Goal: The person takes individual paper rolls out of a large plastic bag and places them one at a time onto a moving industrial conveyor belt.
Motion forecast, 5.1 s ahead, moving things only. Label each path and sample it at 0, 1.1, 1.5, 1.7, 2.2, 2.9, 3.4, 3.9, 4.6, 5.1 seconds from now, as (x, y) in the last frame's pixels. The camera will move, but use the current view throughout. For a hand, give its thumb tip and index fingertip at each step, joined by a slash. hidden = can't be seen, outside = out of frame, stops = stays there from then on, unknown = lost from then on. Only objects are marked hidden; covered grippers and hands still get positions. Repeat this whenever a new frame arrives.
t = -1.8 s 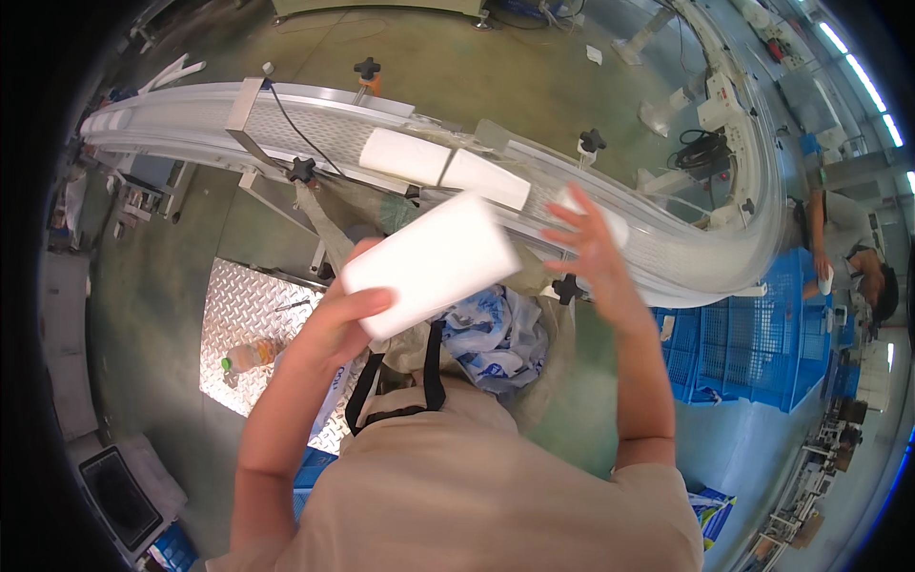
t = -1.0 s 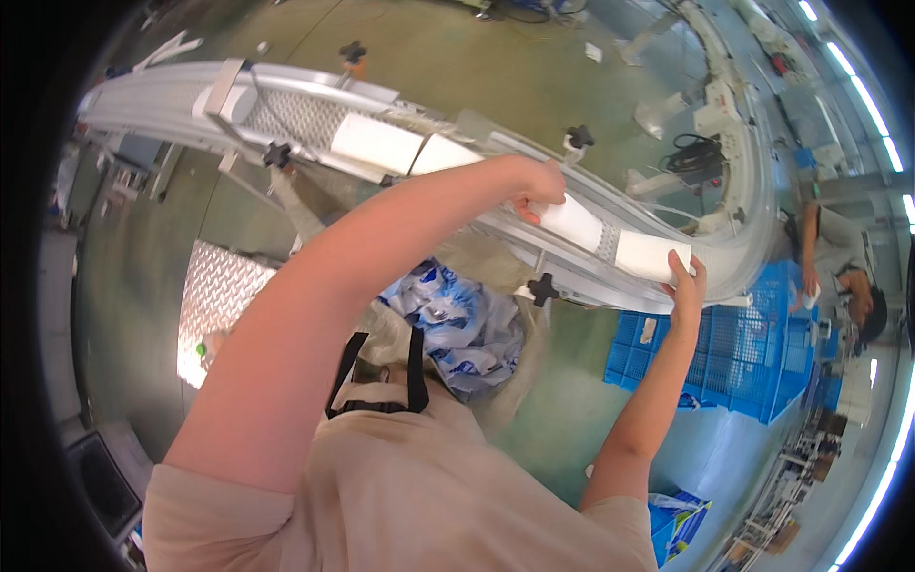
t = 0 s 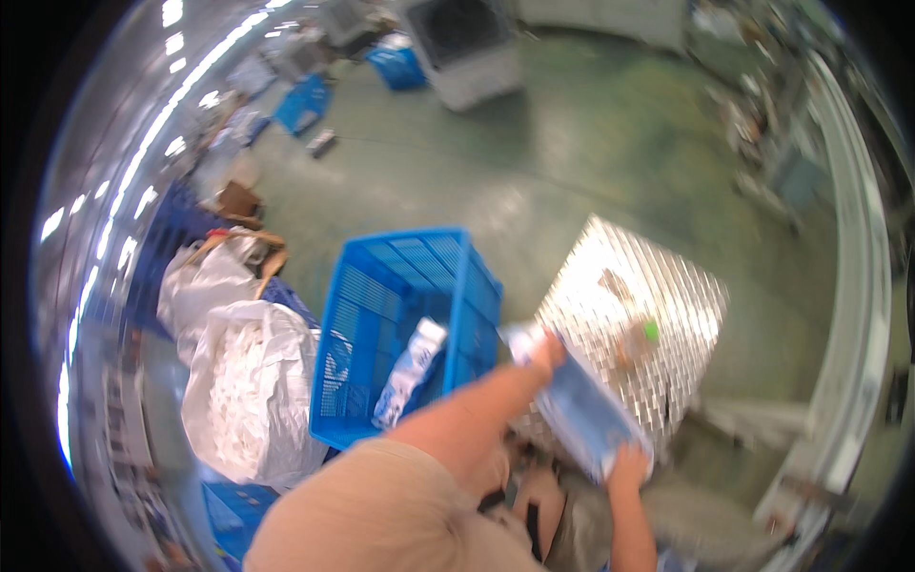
white paper roll: hidden outside outside outside (798, 536) hidden hidden hidden hidden hidden
white paper roll: hidden hidden hidden (625, 447) (615, 443) (627, 424) hidden hidden (640, 450) hidden
white paper roll: (644, 426) (644, 426) (644, 426) (644, 426) (644, 426) (644, 426) (644, 426) (644, 426) (644, 426) (644, 458)
crumpled white and blue plastic bag: (579, 405) (565, 398) (587, 407) (595, 410) (594, 412) (602, 432) (620, 436) (609, 448) (607, 441) (615, 437)
left hand: (551, 356)/(557, 348) (511, 373)/(554, 362) (550, 400)/(584, 366) (565, 410)/(601, 369) (559, 410)/(589, 369) (578, 400)/(595, 370) (593, 415)/(601, 382) (575, 412)/(583, 397) (574, 393)/(592, 373) (597, 440)/(604, 423)

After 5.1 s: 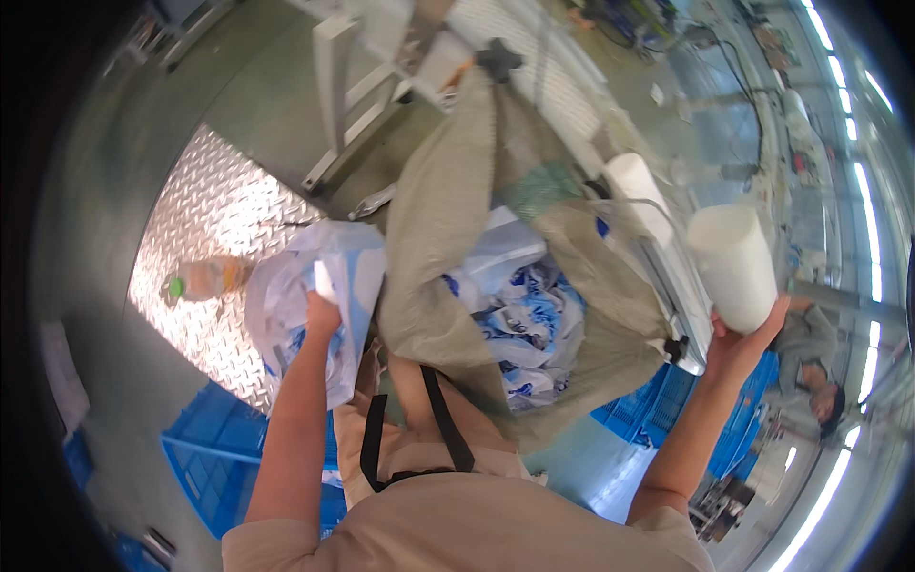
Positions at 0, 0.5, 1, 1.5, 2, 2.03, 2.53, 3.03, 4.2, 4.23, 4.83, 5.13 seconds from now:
white paper roll: (325, 282) (335, 463) outside outside outside outside outside outside hidden hidden hidden hidden
blue plastic crate: (236, 465) (236, 465) (236, 465) (236, 465) (236, 465) (236, 465) (236, 465) (236, 465) (236, 465) (236, 465) (282, 505) (288, 493)
left hand: (331, 304)/(314, 294) (340, 374)/(318, 331) (476, 459)/(432, 368) (454, 473)/(408, 384) (461, 471)/(413, 387) (462, 470)/(413, 387) (428, 460)/(402, 391) (440, 462)/(394, 393) outside outside (372, 499)/(378, 502) (378, 498)/(385, 500)
right hand: (776, 300)/(746, 276) (740, 278)/(724, 272) (530, 427)/(564, 395) (514, 443)/(520, 440) (514, 440)/(527, 429) (515, 439)/(527, 429) (537, 445)/(552, 436) (504, 486)/(511, 478) (286, 412)/(281, 397) (292, 413)/(288, 402) (305, 413)/(313, 405) (267, 464)/(267, 458)

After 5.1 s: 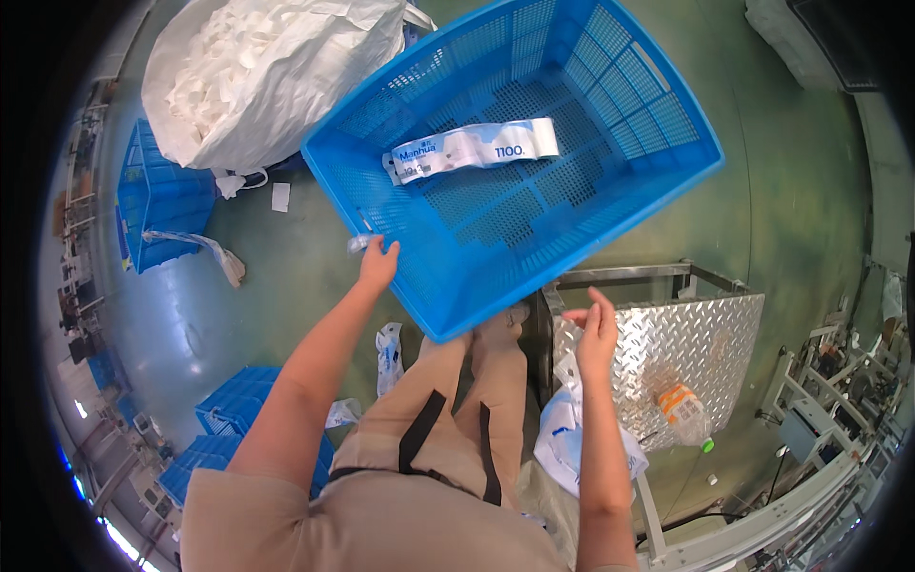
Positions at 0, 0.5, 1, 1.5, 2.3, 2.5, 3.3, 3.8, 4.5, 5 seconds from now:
long white and blue plastic roll bag: (472, 149) (470, 153) (472, 151) (467, 152) (630, 246) (656, 316) (591, 378) (601, 393) stops
thin black utility knife: hidden hidden hidden hidden hidden hidden (645, 440) (671, 481) (607, 494) (659, 433)
left hand: (395, 242)/(380, 233) (401, 170)/(380, 180) (403, 180)/(401, 179) (399, 184)/(401, 180) (470, 172)/(472, 140) (520, 178)/(546, 162) (620, 300)/(595, 273) (626, 325)/(614, 320) (637, 319)/(626, 311) (607, 431)/(616, 435)
right hand: (594, 305)/(591, 294) (578, 148)/(598, 157) (558, 139)/(559, 145) (523, 117)/(527, 123) (720, 404)/(711, 422) (692, 519)/(688, 512) (653, 462)/(653, 460) (662, 470)/(663, 469) (607, 504)/(615, 493) (649, 443)/(667, 440)

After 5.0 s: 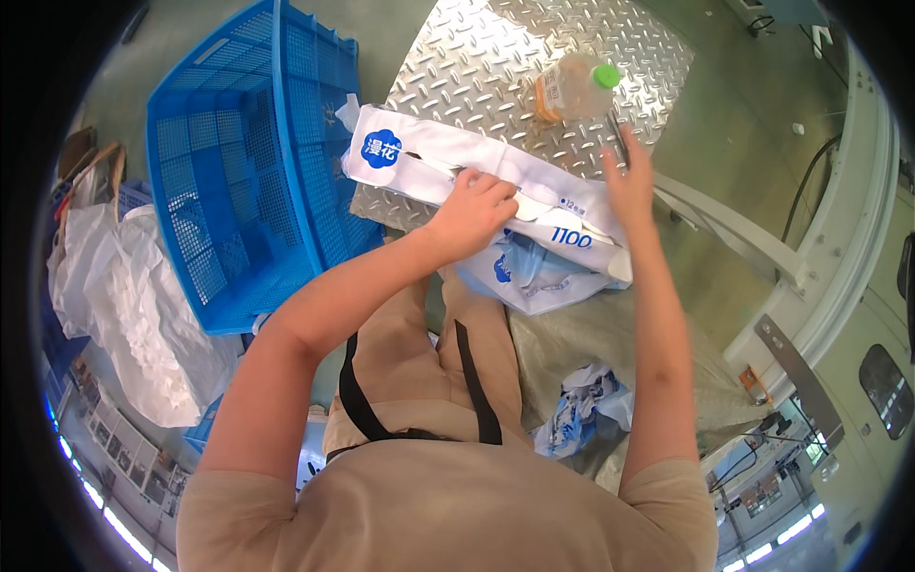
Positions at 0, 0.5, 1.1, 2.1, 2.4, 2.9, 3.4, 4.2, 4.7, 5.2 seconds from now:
long white and blue plastic roll bag: (486, 186) (496, 198) (512, 194) stops
white paper roll: hidden (538, 231) (530, 222) (678, 536) (638, 514) (607, 532) (627, 484) hidden hidden hidden
white paper roll: hidden (549, 197) (541, 188) (688, 517) (690, 487) (690, 487) hidden hidden hidden hidden
white paper roll: hidden (496, 190) (489, 188) (485, 182) (536, 199) (651, 276) (721, 478) (653, 562) (636, 489) hidden
white paper roll: hidden (527, 162) (512, 163) hidden hidden (608, 277) (684, 461) (611, 542) (596, 513) hidden
left hand: (500, 219)/(513, 211) (459, 269)/(462, 259) (467, 199)/(533, 156) (453, 190)/(515, 166) (506, 212)/(542, 157) (654, 297)/(631, 249) (725, 516)/(719, 462) (668, 567)/(662, 555) (651, 492)/(660, 477) (773, 320)/(754, 307)
right hand: (603, 164)/(621, 136) (609, 158)/(617, 137) (541, 240)/(517, 200) (665, 565)/(670, 548) (640, 539)/(641, 524) (608, 559)/(607, 544) (626, 513)/(617, 500) (605, 571)/(614, 559) (596, 537)/(604, 544) (635, 459)/(640, 441)

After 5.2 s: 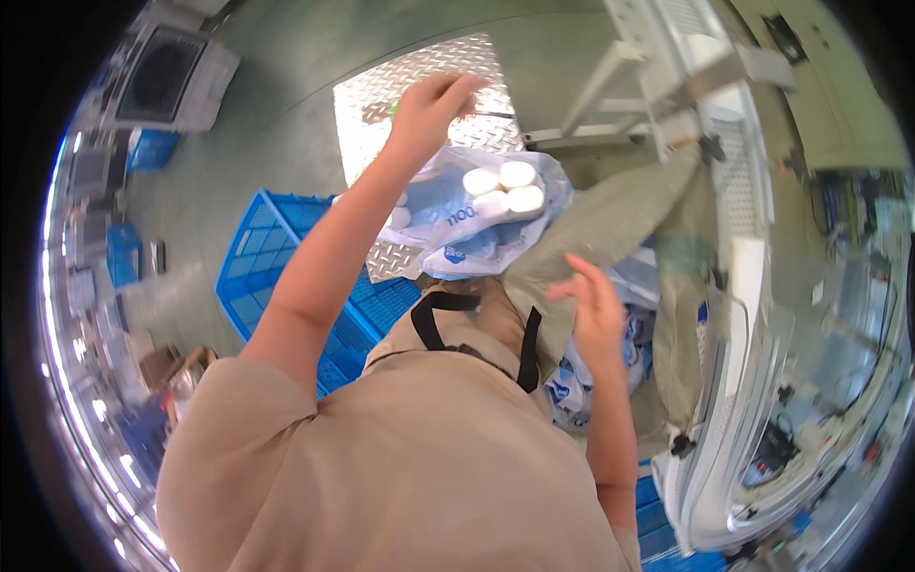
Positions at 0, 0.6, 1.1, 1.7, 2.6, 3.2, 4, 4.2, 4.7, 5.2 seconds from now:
long white and blue plastic roll bag: (457, 204) (457, 204) (457, 204) (457, 204) (457, 204) (457, 204) (459, 207) (467, 209) (459, 199) (476, 211)
white paper roll: (490, 204) (485, 216) (444, 182) (773, 474) (722, 439) (766, 458) hidden hidden hidden hidden
white paper roll: (480, 182) (485, 195) (609, 284) (765, 434) (725, 353) hidden hidden hidden hidden hidden
white paper roll: (399, 217) (393, 220) (410, 207) (727, 242) (821, 224) hidden hidden hidden hidden hidden
white paper roll: hidden hidden (406, 191) (727, 276) (757, 207) hidden hidden hidden hidden hidden
white paper roll: (525, 200) (525, 200) (525, 200) (525, 200) (525, 200) (525, 200) (525, 200) (525, 200) (471, 207) (501, 218)
left hand: (480, 98)/(488, 108) (393, 229)/(411, 191) (400, 227)/(405, 191) (611, 169)/(649, 153) (788, 175)/(784, 150) (772, 298)/(762, 263) (400, 212)/(399, 203) (409, 218)/(404, 204) (471, 195)/(465, 201) (486, 202)/(465, 230)
right hand: (584, 285)/(575, 266) (502, 225)/(473, 195) (486, 206)/(491, 170) (762, 501)/(767, 476) (728, 453)/(731, 452) (769, 472)/(773, 463) (504, 200)/(502, 195) (524, 202)/(527, 183) (489, 220)/(495, 174) (487, 198)/(514, 195)

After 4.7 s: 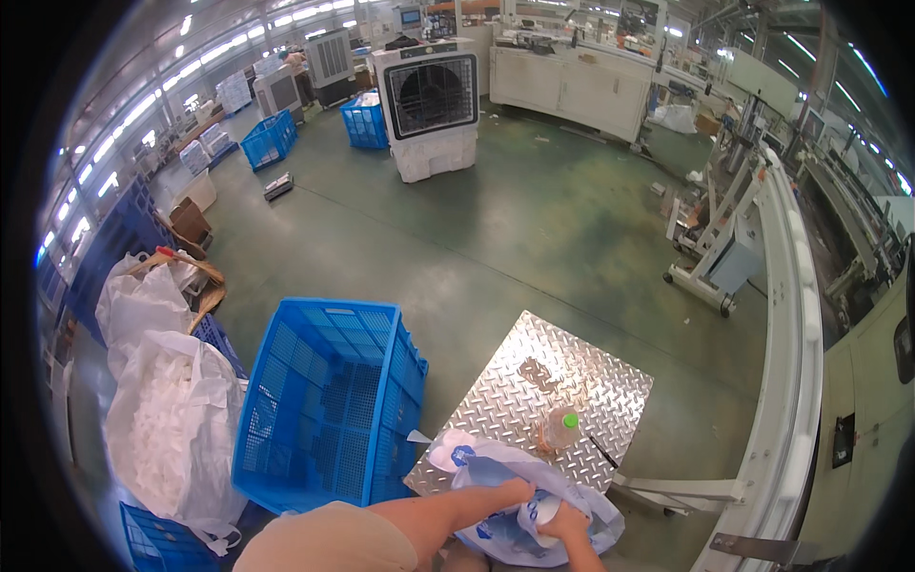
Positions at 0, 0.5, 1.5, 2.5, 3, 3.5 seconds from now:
long white and blue plastic roll bag: (522, 483) (530, 505) (523, 491) (532, 478) (524, 463) (511, 424)
white paper roll: (540, 516) (549, 537) (561, 515) (584, 537) (577, 539) outside
left hand: (536, 493)/(525, 489) (552, 521)/(513, 517) (515, 533)/(520, 538) (517, 518)/(522, 517) (526, 497)/(530, 496) (503, 462)/(508, 463)
right hand: (539, 530)/(570, 500) (551, 513)/(564, 518) (541, 508)/(559, 511) (569, 508)/(570, 520) (559, 510)/(561, 514) outside

